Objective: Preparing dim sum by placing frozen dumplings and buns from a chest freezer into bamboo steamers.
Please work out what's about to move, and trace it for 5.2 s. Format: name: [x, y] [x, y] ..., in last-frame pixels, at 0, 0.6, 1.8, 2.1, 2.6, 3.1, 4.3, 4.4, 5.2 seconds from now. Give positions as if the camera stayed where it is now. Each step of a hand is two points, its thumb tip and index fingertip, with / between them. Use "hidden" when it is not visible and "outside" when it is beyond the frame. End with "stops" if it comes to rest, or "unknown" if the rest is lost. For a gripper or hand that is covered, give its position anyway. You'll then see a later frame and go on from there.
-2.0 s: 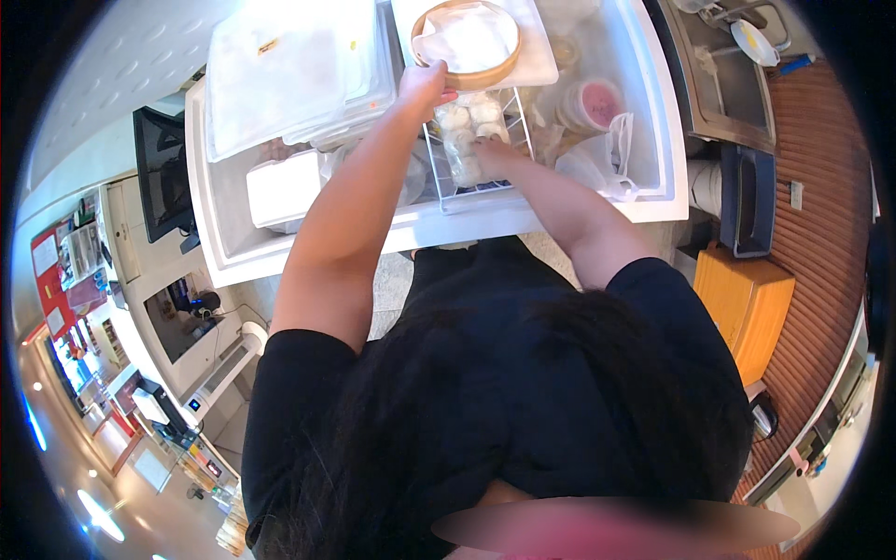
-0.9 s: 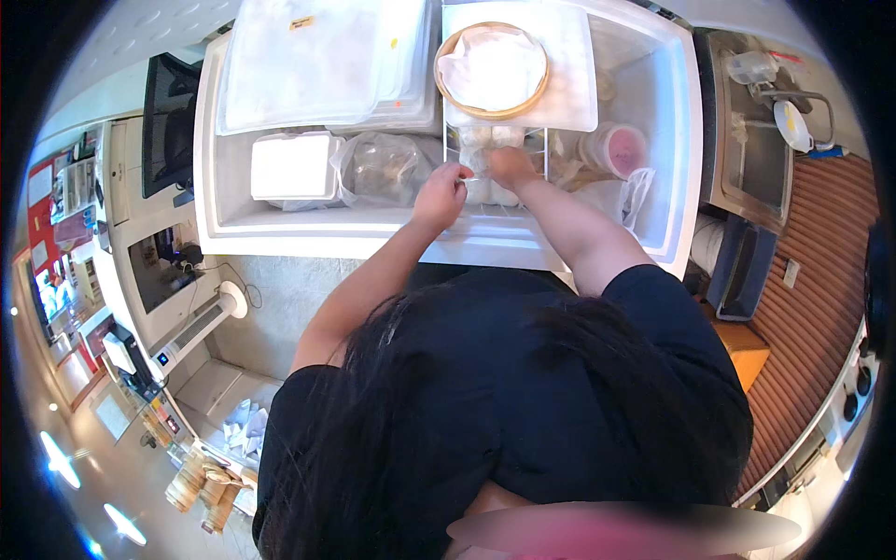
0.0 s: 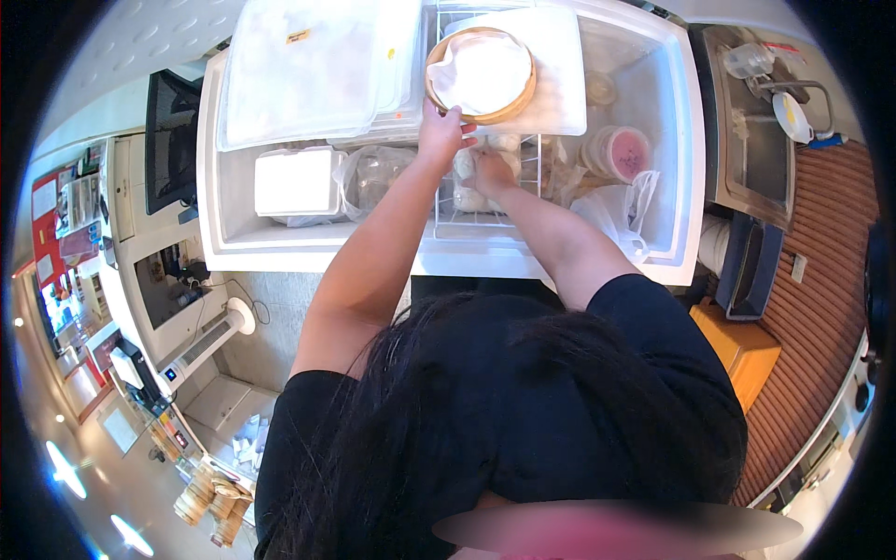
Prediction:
paper-lined bamboo steamer basket: [480, 76] [476, 81] [448, 119] [474, 112] [472, 112] [484, 114] [471, 131] [475, 130] [465, 139]
large white bun: hidden [494, 163] [438, 91] [463, 82] [462, 83] [476, 81] [466, 96] [469, 95] [457, 101]
large white bun: hidden hidden hidden hidden [484, 177] [497, 119] [491, 132] [493, 131] [482, 139]
left hand: [464, 107]/[445, 93] [459, 113]/[430, 101] [442, 136]/[413, 125] [451, 136]/[422, 122] [452, 133]/[427, 121] [461, 135]/[433, 119] [447, 153]/[420, 131] [447, 153]/[420, 130] [436, 163]/[408, 141]
right hand: [465, 181]/[473, 151] [480, 174]/[504, 157] [467, 161]/[465, 164] [473, 196]/[473, 179] [488, 189]/[491, 160] [495, 109]/[494, 84] [455, 169]/[449, 150] [457, 169]/[451, 150] [468, 164]/[460, 144]

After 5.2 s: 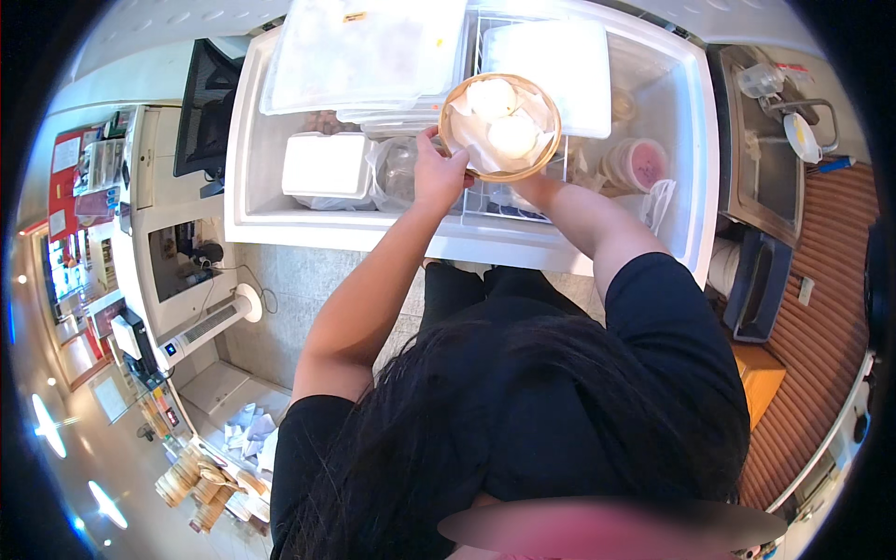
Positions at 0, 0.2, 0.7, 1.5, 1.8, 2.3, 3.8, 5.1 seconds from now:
paper-lined bamboo steamer basket: [500, 126] [498, 132] [496, 148] [315, 281] [258, 337] [218, 382] [146, 442] [140, 387]
large white bun: [490, 98] [489, 104] [492, 119] [299, 262] [238, 329] [203, 380] [138, 444] [135, 390]
large white bun: [511, 136] [509, 142] [508, 158] [332, 287] [264, 341] [216, 381] [142, 442] [140, 397]
large white bun: hidden hidden [553, 130] [299, 301] [250, 356] [217, 398] [147, 450] [140, 401]
woven bamboo steamer lid: hidden hidden hidden hidden hidden hidden [145, 387] [142, 407]
left hand: [466, 153]/[440, 133] [464, 156]/[437, 134] [458, 168]/[433, 145] [299, 310]/[281, 288] [256, 362]/[244, 347] [229, 397]/[224, 391] [152, 452]/[151, 448] [138, 396]/[138, 392]
right hand: [495, 160]/[489, 142] [496, 163]/[491, 141] [562, 139]/[569, 120] [294, 265]/[281, 257] [256, 314]/[245, 307] [208, 361]/[203, 358] [148, 388]/[146, 383] [151, 412]/[148, 411]

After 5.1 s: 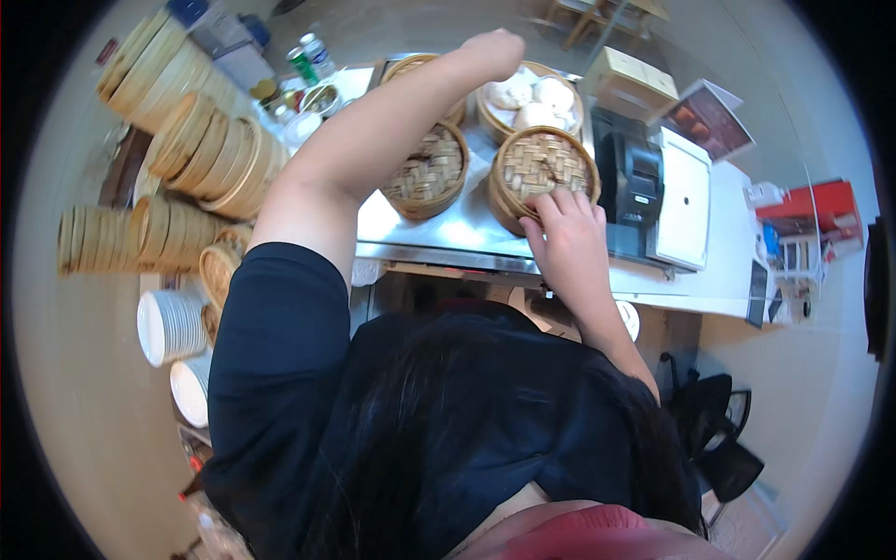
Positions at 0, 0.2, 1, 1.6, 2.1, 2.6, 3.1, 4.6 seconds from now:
paper-lined bamboo steamer basket: [310, 463] [310, 463] [310, 463] [310, 463] [310, 463] [310, 463] [322, 434] [645, 555]
woven bamboo steamer lid: [545, 168] [546, 170] [553, 207] [553, 207] hidden hidden hidden hidden
left hand: [502, 63]/[506, 60] [471, 45]/[478, 24] [577, 448]/[611, 434] outside [613, 550]/[619, 548] [332, 441]/[326, 435] [324, 446]/[307, 439] [647, 542]/[645, 536]
right hand: [530, 225]/[535, 210] [521, 226]/[521, 204] [539, 442]/[542, 438] [578, 559]/[584, 557] [574, 534]/[582, 523] [549, 537]/[555, 527] [546, 551]/[551, 543] [635, 548]/[654, 548]

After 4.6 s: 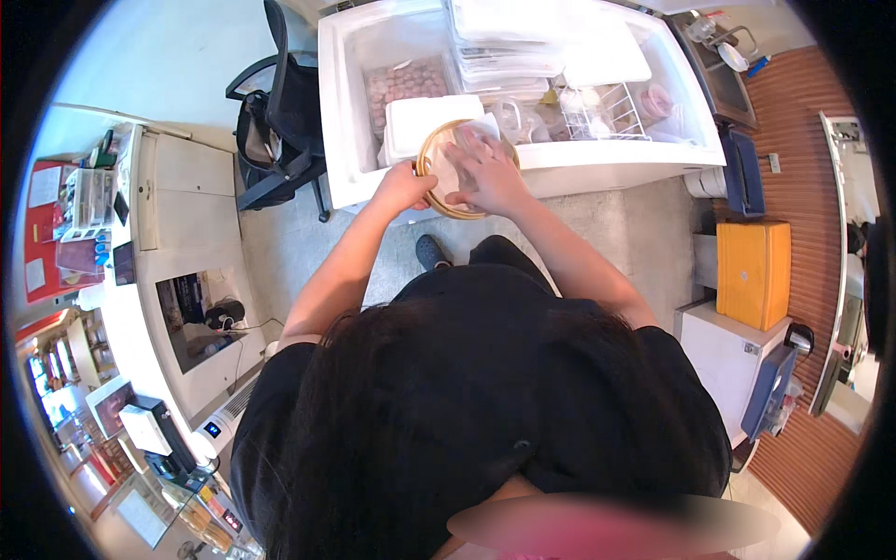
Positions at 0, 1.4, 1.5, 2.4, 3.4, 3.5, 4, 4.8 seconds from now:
paper-lined bamboo steamer basket: [466, 168] [344, 120] [346, 118] [386, 115] [398, 131] [393, 134] [409, 134] [392, 139]
white plastic container lid: [424, 120] [435, 135] [433, 132] [443, 159] [442, 144] stops
small white dumpling: hidden hidden hidden hidden hidden hidden [404, 117] [391, 130]
left hand: [433, 181]/[429, 180] [313, 141]/[316, 146] [316, 137]/[319, 142] [383, 134]/[379, 137] [392, 149]/[386, 156] [391, 151]/[384, 158] [394, 151]/[387, 155] [388, 158]/[387, 162]
right hand: [455, 197]/[451, 145] [434, 116]/[441, 114] [435, 114]/[444, 113] [468, 130]/[462, 126] [458, 155]/[452, 136] [456, 152]/[453, 135] [406, 126]/[403, 109] [465, 145]/[452, 119]

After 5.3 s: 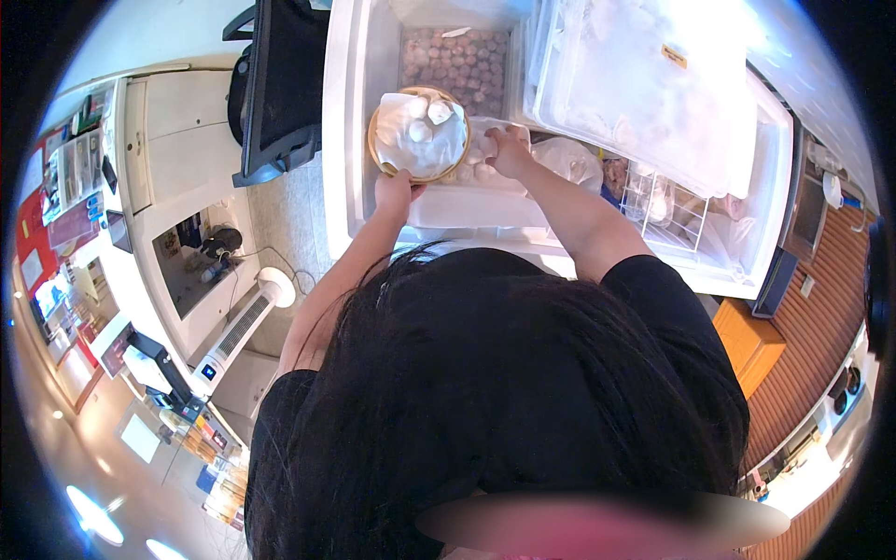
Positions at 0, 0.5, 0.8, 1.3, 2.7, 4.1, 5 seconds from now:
paper-lined bamboo steamer basket: [419, 134] [422, 136] [432, 130] [429, 137] [446, 133] [377, 155] [273, 394]
white plastic container lid: [473, 207] [473, 207] [473, 207] [473, 207] [490, 187] [490, 173] [468, 230]
small white dumpling: [417, 108] [422, 109] [433, 103] [432, 110] [454, 107] [390, 139] [270, 388]
small white dumpling: [440, 112] [444, 116] [455, 109] [452, 119] [472, 116] [413, 149] [291, 390]
small white dumpling: [419, 132] [422, 134] [432, 127] [430, 134] [435, 122] [358, 154] [262, 394]
small white dumpling: hidden hidden hidden hidden [419, 113] [341, 127] [243, 390]
small white dumpling: hidden hidden hidden hidden [416, 139] [331, 161] [251, 400]
small white dumpling: hidden hidden hidden hidden [439, 145] [356, 186] [275, 405]
small white dumpling: hidden hidden hidden hidden [457, 131] [383, 175] [285, 399]
left hand: [409, 171]/[409, 170] [411, 172]/[409, 171] [417, 168]/[417, 165] [417, 171]/[413, 168] [426, 169]/[422, 162] [338, 200]/[345, 195] [272, 415]/[277, 405]
right hand: [491, 162]/[483, 128] [489, 162]/[490, 138] [499, 168]/[501, 145] [492, 168]/[488, 147] [502, 159]/[501, 154] [503, 152]/[505, 144] [303, 321]/[288, 322]

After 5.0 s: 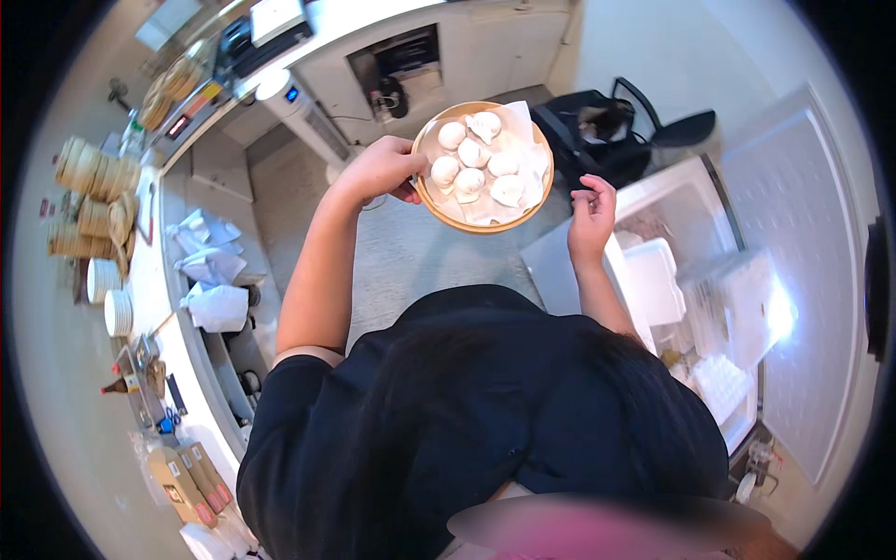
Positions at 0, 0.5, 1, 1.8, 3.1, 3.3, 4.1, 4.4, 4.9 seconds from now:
paper-lined bamboo steamer basket: [482, 167] [283, 170] [193, 157] [174, 145] [347, 231] [418, 285] [620, 210] [635, 203] [640, 202]
white plastic container lid: [654, 281] [654, 281] [654, 281] [654, 281] [654, 281] [654, 281] [654, 281] [655, 292] [611, 308]
small white dumpling: [503, 162] [292, 152] [196, 143] [180, 131] [363, 244] [437, 304] [626, 230] [644, 219] [649, 213]
small white dumpling: [508, 190] [308, 168] [209, 146] [185, 145] [347, 270] [411, 324] [603, 235] [627, 228] [640, 227]
small white dumpling: [475, 151] [272, 164] [185, 158] [170, 140] [348, 213] [424, 268] [628, 200] [641, 192] [640, 191]
small white dumpling: [484, 126] [266, 142] [178, 144] [169, 123] [370, 196] [456, 261] [653, 206] [662, 194] [655, 181]
small white dumpling: [452, 136] [253, 165] [172, 166] [161, 140] [343, 185] [426, 234] [639, 180] [646, 173] [639, 172]
small white dumpling: [445, 171] [264, 190] [182, 181] [164, 159] [321, 211] [392, 251] [608, 177] [621, 176] [623, 188]
small white dumpling: [469, 183] [283, 186] [196, 170] [173, 157] [329, 239] [396, 283] [601, 202] [620, 199] [628, 207]
left hand: [427, 167]/[429, 174] [247, 198]/[259, 200] [171, 190]/[182, 194] [153, 163]/[161, 164] [301, 195]/[310, 201] [378, 230]/[380, 236] [611, 164]/[604, 170] [626, 163]/[616, 167] [622, 174]/[614, 177]
right hand: [581, 195]/[582, 181] [393, 142]/[382, 133] [255, 126]/[247, 125] [189, 114]/[204, 107] [395, 277]/[423, 257] [463, 347]/[488, 325] [627, 308]/[628, 306] [690, 276]/[687, 275] [636, 302]/[634, 305]

